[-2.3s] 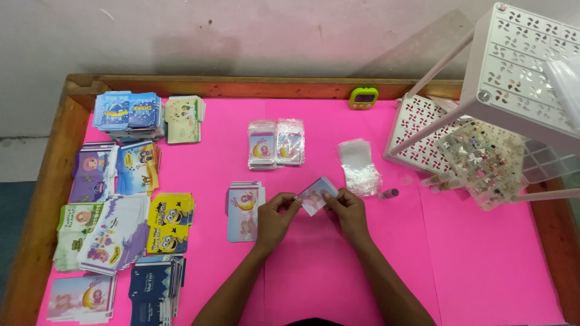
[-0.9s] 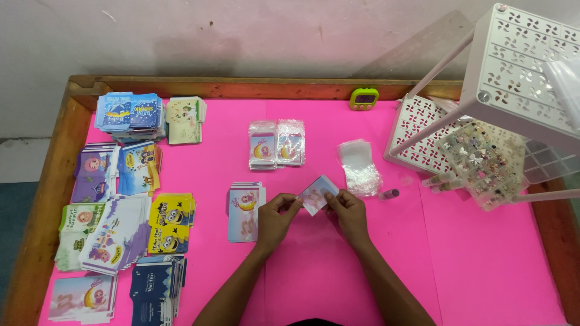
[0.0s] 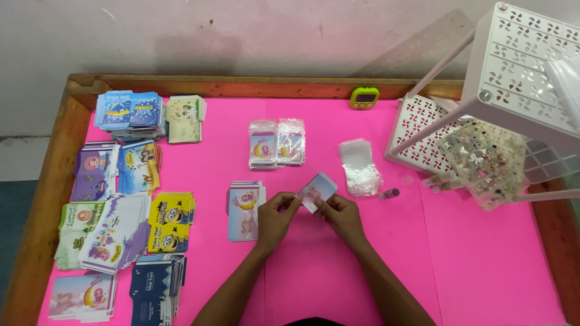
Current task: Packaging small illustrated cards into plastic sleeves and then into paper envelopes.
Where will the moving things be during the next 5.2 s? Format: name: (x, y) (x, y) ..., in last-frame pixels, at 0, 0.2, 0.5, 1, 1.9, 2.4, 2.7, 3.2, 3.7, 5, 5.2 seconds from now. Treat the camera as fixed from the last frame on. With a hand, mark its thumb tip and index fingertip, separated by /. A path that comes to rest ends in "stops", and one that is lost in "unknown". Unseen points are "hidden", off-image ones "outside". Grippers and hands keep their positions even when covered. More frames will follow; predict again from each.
folded moon-print paper envelope: (317, 192) (317, 192) (316, 192) (315, 192) (317, 191) (310, 199) (311, 201) (313, 203) stops
left hand: (299, 200)/(299, 200) (299, 200)/(299, 200) (297, 199)/(297, 200) (298, 200)/(297, 199) (298, 199)/(302, 200) (298, 199)/(300, 200) (300, 201)/(302, 200) (303, 205)/(303, 207) (305, 205)/(305, 210) (323, 224)/(321, 222) (318, 218)/(316, 210)
right hand: (315, 201)/(319, 213) (311, 206)/(316, 217) (309, 207)/(314, 218) (312, 207)/(314, 219) (322, 195)/(320, 209) (321, 199)/(317, 209) (320, 199)/(320, 209) (325, 196)/(318, 199) (327, 197)/(320, 195) (322, 201)/(316, 204) (324, 198)/(318, 197)

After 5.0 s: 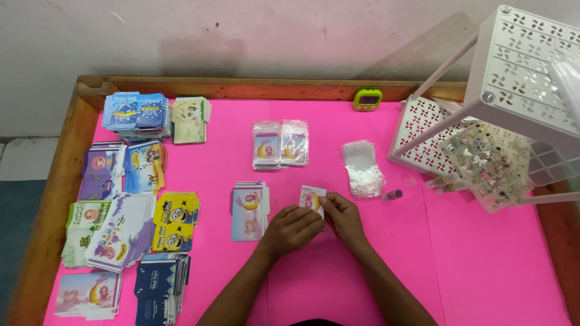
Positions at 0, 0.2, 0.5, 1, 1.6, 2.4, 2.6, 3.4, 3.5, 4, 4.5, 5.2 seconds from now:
folded moon-print paper envelope: (312, 203) (315, 205) (311, 215) (308, 229) (306, 203) (314, 194) (307, 190) (315, 224) (313, 226) (289, 208) (313, 211) (324, 212)
left hand: (325, 224)/(323, 222) (320, 218)/(318, 210) (310, 203)/(308, 198) (307, 206)/(306, 210) (294, 194)/(292, 193) (305, 200)/(302, 201) (298, 196)/(294, 196) (309, 206)/(307, 205) (308, 208)/(308, 209) (279, 192)/(282, 196) (312, 208)/(303, 196) (321, 218)/(323, 205)
right hand: (325, 201)/(318, 204) (327, 198)/(320, 198) (315, 206)/(312, 207) (313, 213)/(312, 219) (309, 209)/(314, 214) (318, 207)/(331, 189) (327, 200)/(341, 186) (317, 209)/(316, 206) (312, 213)/(311, 210) (319, 215)/(320, 220) (342, 188)/(351, 173) (337, 190)/(354, 172)

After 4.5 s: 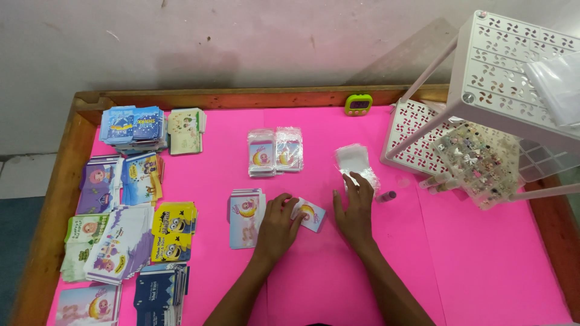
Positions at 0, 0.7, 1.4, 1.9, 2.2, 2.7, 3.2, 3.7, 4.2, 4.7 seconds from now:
folded moon-print paper envelope: (308, 215) (318, 215) (313, 216) (314, 217) (315, 216) (323, 206) (311, 211) (306, 205) (300, 198) (294, 199)
clear plastic sleeve: (355, 169) (352, 165) (287, 195) (286, 198) (286, 199) (289, 202) (296, 208) (301, 204) (300, 198) (296, 199)
left hand: (306, 211)/(297, 200) (315, 221)/(317, 208) (278, 202)/(278, 190) (277, 200)/(279, 190) (276, 200)/(280, 192) (281, 201)/(286, 193) (287, 204)/(290, 194) (293, 205)/(288, 190) (288, 201)/(281, 187) (299, 205)/(291, 194)
right hand: (336, 191)/(344, 176) (330, 193)/(347, 175) (305, 219)/(312, 203) (304, 224)/(315, 201) (308, 222)/(318, 203) (326, 202)/(331, 195) (321, 205)/(319, 200) (319, 204)/(321, 194) stops

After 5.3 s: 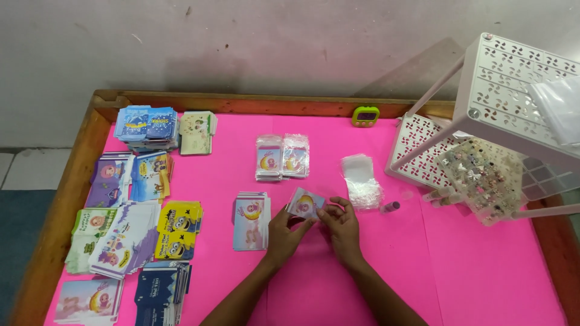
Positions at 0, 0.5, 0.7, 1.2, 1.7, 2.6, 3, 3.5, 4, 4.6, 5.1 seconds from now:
folded moon-print paper envelope: (305, 205) (304, 204) (308, 204) (311, 208) (309, 198) (291, 163) stops
clear plastic sleeve: (308, 205) (308, 205) (311, 204) (314, 207) (311, 193) (291, 157) stops
left hand: (317, 219)/(305, 210) (302, 210)/(296, 203) (295, 206)/(295, 202) (297, 209)/(297, 204) (299, 212)/(297, 205) (310, 218)/(313, 214) (309, 217)/(312, 214) (308, 218)/(311, 214) (255, 199)/(253, 189) (252, 201)/(250, 195) (248, 197)/(248, 191)
right hand: (318, 212)/(331, 199) (318, 211)/(335, 195) (321, 210)/(339, 194) (323, 210)/(338, 195) (314, 212)/(316, 209) (301, 173)/(308, 167) (300, 175)/(307, 169) (301, 175)/(301, 170) (315, 221)/(316, 214) stops

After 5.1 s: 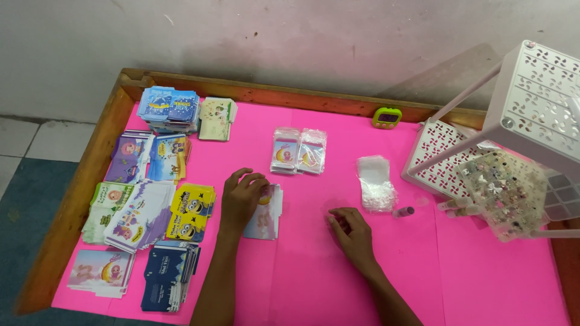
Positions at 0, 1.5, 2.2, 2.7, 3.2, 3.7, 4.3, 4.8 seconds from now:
unfolded moon-print envelope with white back: (263, 215) (317, 208) (316, 212) (316, 212) (314, 211) (315, 212) (318, 213) (319, 217)
small purple glue stick: (404, 212) (345, 230) (346, 241) (343, 240) (341, 223) (340, 221) (343, 237) (345, 227)
left hand: (264, 187)/(265, 182) (323, 222)/(325, 209) (319, 220)/(322, 213) (319, 221)/(322, 213) (320, 220)/(322, 212) (321, 221)/(322, 213) stops
right hand: (330, 221)/(330, 213) (337, 233)/(344, 221) (341, 240)/(347, 235) (337, 241)/(344, 234) (336, 224)/(340, 216) (335, 220)/(340, 214) (338, 239)/(343, 231) (342, 225)/(345, 219)

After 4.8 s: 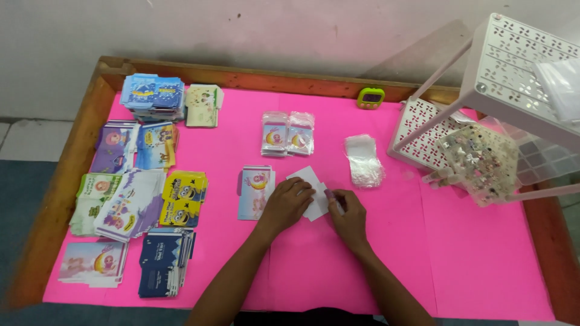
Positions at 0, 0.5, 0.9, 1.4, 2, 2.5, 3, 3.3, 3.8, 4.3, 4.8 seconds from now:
small purple glue stick: (333, 201) (336, 196) (339, 196) (340, 195) (337, 195) (336, 192) (337, 193) (337, 193) (338, 209) (341, 212) (329, 203)
right hand: (331, 199)/(333, 194) (336, 194)/(335, 190) (339, 194)/(337, 189) (341, 195)/(338, 190) (337, 193)/(336, 188) (337, 192)/(335, 187) (336, 193)/(335, 187) (333, 193)/(335, 186) (333, 206)/(337, 204) (337, 212)/(339, 207) (324, 203)/(328, 198)

